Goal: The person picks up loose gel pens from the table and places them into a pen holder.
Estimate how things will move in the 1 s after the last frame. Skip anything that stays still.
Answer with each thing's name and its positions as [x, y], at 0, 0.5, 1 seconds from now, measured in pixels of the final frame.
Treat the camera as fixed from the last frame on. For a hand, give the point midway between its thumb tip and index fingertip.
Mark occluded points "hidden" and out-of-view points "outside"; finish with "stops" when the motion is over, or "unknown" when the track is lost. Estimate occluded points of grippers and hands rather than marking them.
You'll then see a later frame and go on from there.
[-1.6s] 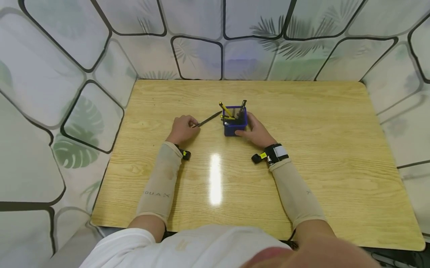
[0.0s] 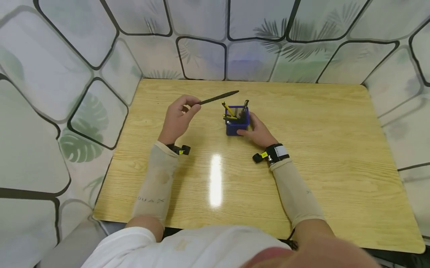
black gel pen: [218, 98] [226, 106] [229, 102]
left hand: [200, 105] [218, 103] [222, 99]

